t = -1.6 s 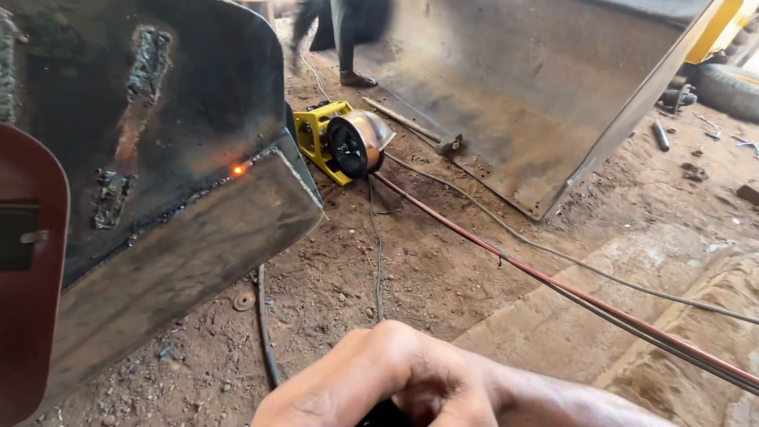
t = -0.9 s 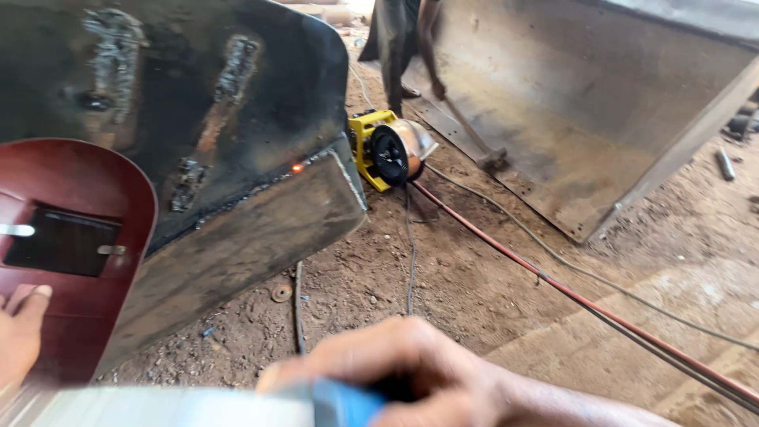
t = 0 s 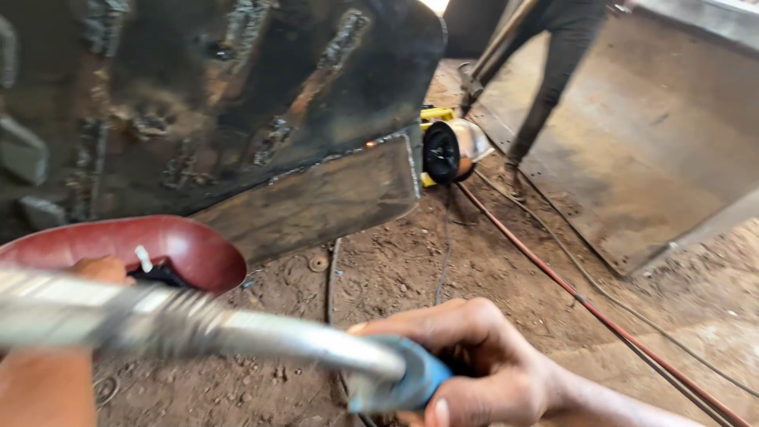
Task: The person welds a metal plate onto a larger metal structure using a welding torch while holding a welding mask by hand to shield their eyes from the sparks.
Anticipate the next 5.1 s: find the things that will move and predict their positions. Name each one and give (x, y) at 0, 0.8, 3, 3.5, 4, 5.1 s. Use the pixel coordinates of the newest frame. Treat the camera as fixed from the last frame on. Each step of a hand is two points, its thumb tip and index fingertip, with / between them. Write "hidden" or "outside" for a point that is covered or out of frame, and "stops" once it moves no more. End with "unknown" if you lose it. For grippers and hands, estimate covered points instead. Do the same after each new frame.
red handheld welding mask: (136, 255) (103, 272) hidden (95, 285) (96, 285) (85, 284)
blue-handled welding torch: (391, 370) (409, 263) (418, 260) (412, 255) stops
left hand: (116, 300)/(101, 294) (114, 285)/(111, 277) unknown
right hand: (437, 412)/(366, 338) (412, 273)/(398, 260) (421, 270)/(412, 262) (409, 260)/(403, 259) (420, 255)/(414, 252) (417, 259)/(407, 251)

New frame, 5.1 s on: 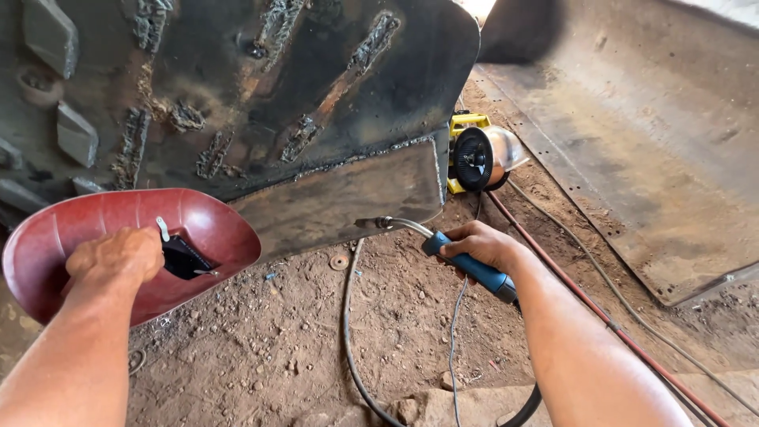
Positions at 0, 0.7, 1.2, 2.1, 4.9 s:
red handheld welding mask: (133, 247) (132, 249) (134, 249) (139, 249) (150, 272)
blue-handled welding torch: (440, 246) (441, 246) (442, 252) (441, 255) (432, 269)
right hand: (443, 253)/(434, 245) (445, 253)/(437, 246) (445, 258)/(441, 256) (444, 264)/(440, 256) (435, 275)/(427, 267)

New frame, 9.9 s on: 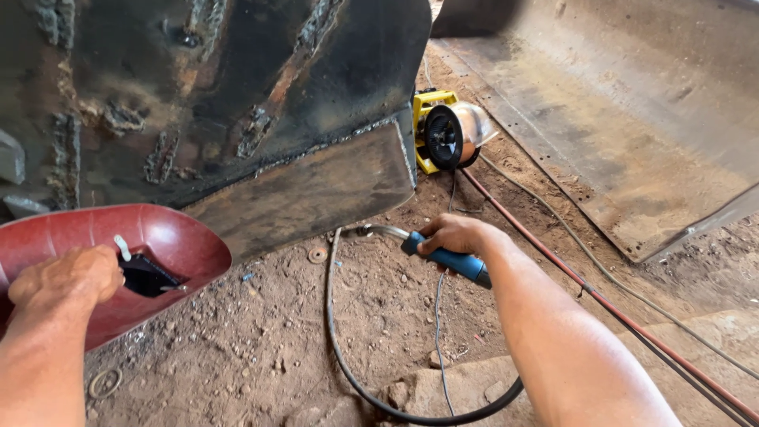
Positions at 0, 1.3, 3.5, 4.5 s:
red handheld welding mask: (95, 269) (99, 249) hidden (93, 257)
left hand: (100, 275)/(102, 271) (108, 259)/(106, 267) unknown

